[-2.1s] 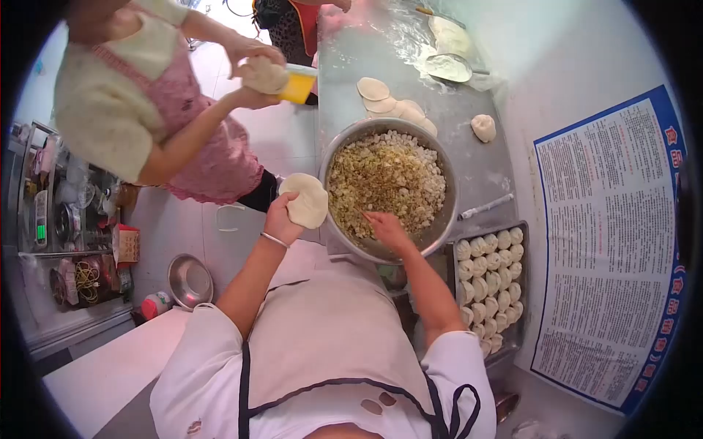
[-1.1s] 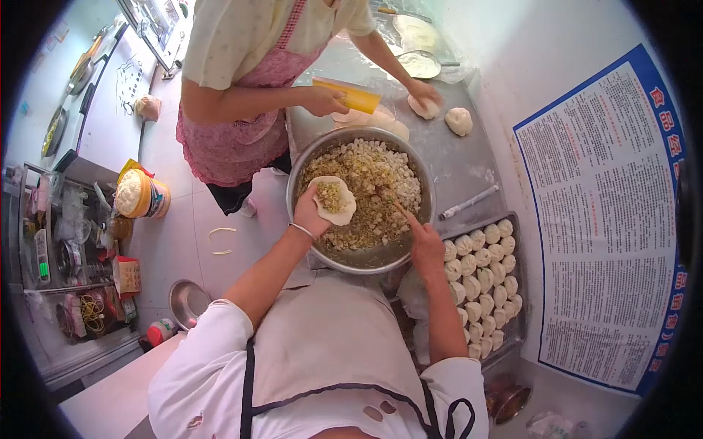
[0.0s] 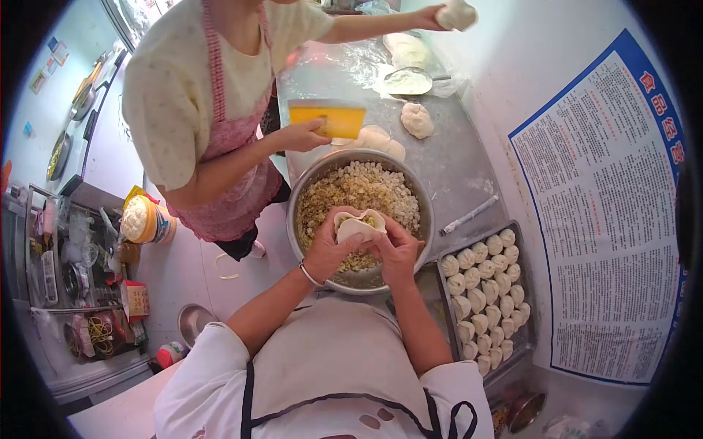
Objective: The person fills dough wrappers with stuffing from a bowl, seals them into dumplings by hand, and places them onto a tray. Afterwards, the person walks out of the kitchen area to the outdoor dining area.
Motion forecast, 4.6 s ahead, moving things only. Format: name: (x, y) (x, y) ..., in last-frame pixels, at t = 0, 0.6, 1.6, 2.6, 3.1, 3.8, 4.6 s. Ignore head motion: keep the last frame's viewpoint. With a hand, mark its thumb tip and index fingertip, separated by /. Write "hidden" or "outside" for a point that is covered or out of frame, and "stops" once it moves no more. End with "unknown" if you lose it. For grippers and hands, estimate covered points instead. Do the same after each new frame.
dough wrapper / dumpling: (359, 226) (360, 241) (334, 244) (495, 314) (538, 336) (535, 334) (515, 337)
left hand: (361, 236)/(358, 217) (372, 247)/(373, 225) (327, 214)/(353, 218) (467, 288)/(467, 267) (507, 336)/(531, 312) (511, 331)/(526, 312) (443, 293)/(450, 275)
right hand: (371, 235)/(375, 217) (375, 240)/(378, 226) (354, 240)/(355, 207) (454, 293)/(455, 273) (505, 327)/(516, 317) (505, 328)/(510, 318) (514, 340)/(524, 332)

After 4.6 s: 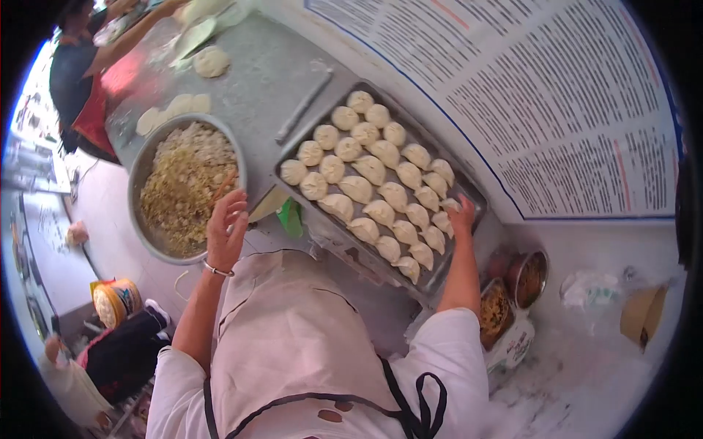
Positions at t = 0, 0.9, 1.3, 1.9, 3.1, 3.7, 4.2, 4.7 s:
wooden spoon: (223, 184) (223, 184) (223, 184) (223, 184) (183, 203) (200, 216) (170, 204) (167, 200)
dough wrapper / dumpling: (449, 205) hidden hidden hidden (410, 178) stops
dough wrapper / dumpling: (164, 119) (164, 119) (164, 131) (158, 130) (134, 224) (143, 232) (169, 204) (169, 201)
left hand: (245, 215)/(241, 192) (139, 224)/(134, 209) (140, 213)/(134, 202) (111, 174)/(128, 158) (104, 236)/(108, 220) (114, 237)/(119, 227) (130, 209)/(140, 197) (131, 205)/(139, 190)
right hand: (451, 208)/(461, 194) (188, 105)/(187, 97) (153, 131)/(149, 127) (125, 125)/(125, 130) (187, 209)/(174, 205) (198, 224)/(193, 218) (170, 222)/(161, 207) (180, 220)/(156, 212)

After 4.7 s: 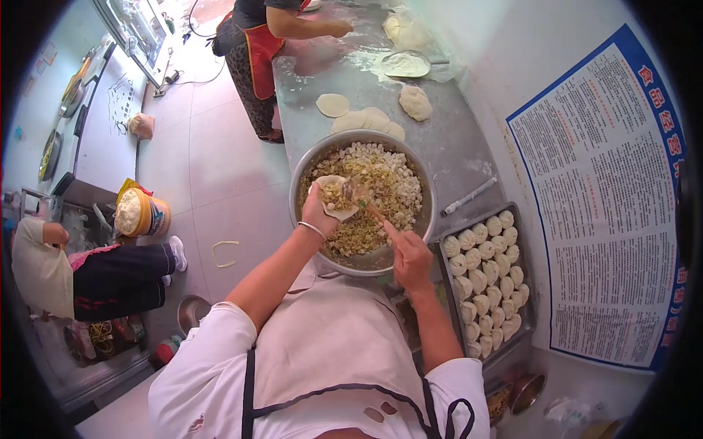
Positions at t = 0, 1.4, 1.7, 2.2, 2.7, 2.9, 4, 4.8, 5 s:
wooden spoon: (373, 211) (417, 243) stops
dough wrapper / dumpling: (334, 198) (364, 210) (359, 217) (353, 225) (343, 228) (337, 235) (463, 314) (492, 364) (487, 364)
left hand: (317, 180)/(338, 176) (365, 220)/(365, 197) (364, 220)/(366, 204) (361, 219)/(370, 208) (359, 232)/(360, 197) (346, 226)/(350, 206) (454, 293)/(454, 283) (470, 311)/(469, 296) (457, 303)/(458, 290)
right hand: (401, 244)/(388, 224) (380, 220)/(385, 204) (380, 221)/(384, 211) (368, 222)/(368, 211) (360, 222)/(351, 219) (353, 222)/(348, 218) (458, 306)/(456, 294) (488, 363)/(494, 361) (484, 362)/(491, 362)

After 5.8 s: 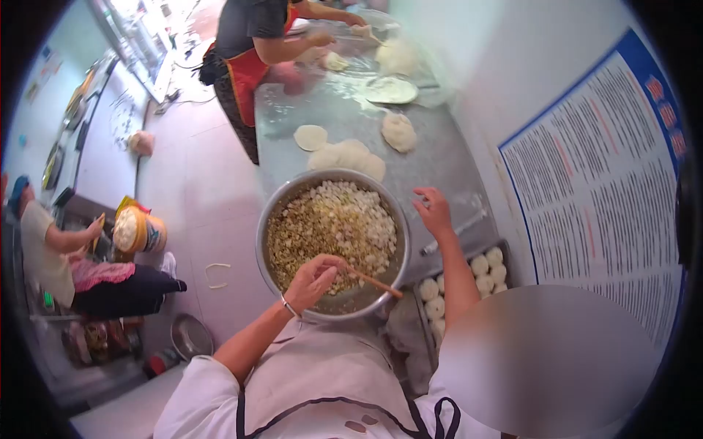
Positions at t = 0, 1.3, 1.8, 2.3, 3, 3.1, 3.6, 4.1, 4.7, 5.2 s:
wooden spoon: (371, 281) (371, 281) (357, 275) (351, 259) (317, 252) (322, 244) (322, 249) (350, 264) (380, 264) (380, 264)
dough wrapper / dumpling: (324, 160) (303, 227) (300, 249) (228, 262) (231, 257) (246, 252) (300, 245) (303, 254) (295, 282) (298, 293)
left hand: (334, 271)/(339, 266) (291, 217)/(297, 211) (290, 253)/(291, 240) (222, 265)/(224, 251) (220, 257)/(223, 243) (230, 249)/(238, 237) (281, 235)/(299, 227) (285, 245)/(301, 237) (304, 297)/(305, 273) (305, 304)/(307, 278)
right hand: (415, 204)/(416, 191) (328, 242)/(331, 229) (362, 283)/(364, 276) (369, 282)/(365, 275) (323, 272)/(320, 263) (330, 269)/(327, 259) (345, 288)/(329, 269) (336, 284)/(325, 270) (297, 290)/(299, 279) (311, 297)/(312, 291)

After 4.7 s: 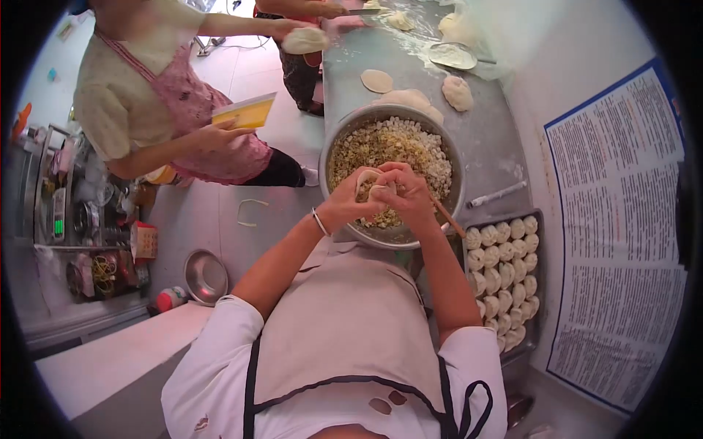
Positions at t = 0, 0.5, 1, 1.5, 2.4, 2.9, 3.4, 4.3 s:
dough wrapper / dumpling: (373, 187) (379, 194) (382, 207) (366, 206) (453, 278) (499, 341) (496, 358) (492, 360)
left hand: (384, 200)/(384, 179) (388, 204)/(391, 180) (393, 220)/(405, 195) (374, 226)/(386, 187) (453, 260)/(465, 263) (507, 332)/(504, 328) (514, 347)/(510, 343) (464, 304)/(466, 298)
right hand: (376, 193)/(379, 183) (396, 196)/(398, 190) (395, 209)/(398, 197) (388, 205)/(380, 200) (467, 284)/(476, 261) (511, 341)/(509, 332) (495, 361)/(496, 352) (499, 357)/(502, 358)

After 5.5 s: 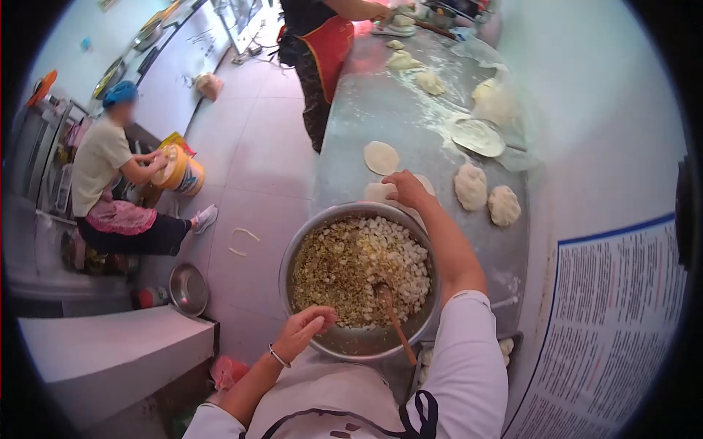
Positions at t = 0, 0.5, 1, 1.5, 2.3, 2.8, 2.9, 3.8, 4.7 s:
wooden spoon: (395, 324) (395, 324) (395, 324) (397, 309) (341, 310) (324, 304) (329, 303) (350, 336) (371, 376)
dough wrapper / dumpling: (381, 194) (380, 188) (335, 276) (280, 270) (260, 281) (268, 269) (280, 268) (318, 292) (307, 335)
left hand: (321, 318)/(332, 312) (321, 308)/(332, 303) (325, 255)/(349, 253) (276, 261)/(285, 250) (251, 267)/(264, 259) (253, 252)/(267, 246) (265, 250)/(281, 245) (306, 271)/(327, 273) (314, 348)/(324, 326)
right hand: (391, 199)/(386, 182) (382, 190)/(382, 180) (369, 272)/(374, 257) (408, 335)/(411, 329) (352, 334)/(345, 312) (334, 322)/(331, 307) (338, 326)/(339, 309) (380, 358)/(368, 340) (311, 349)/(316, 342)

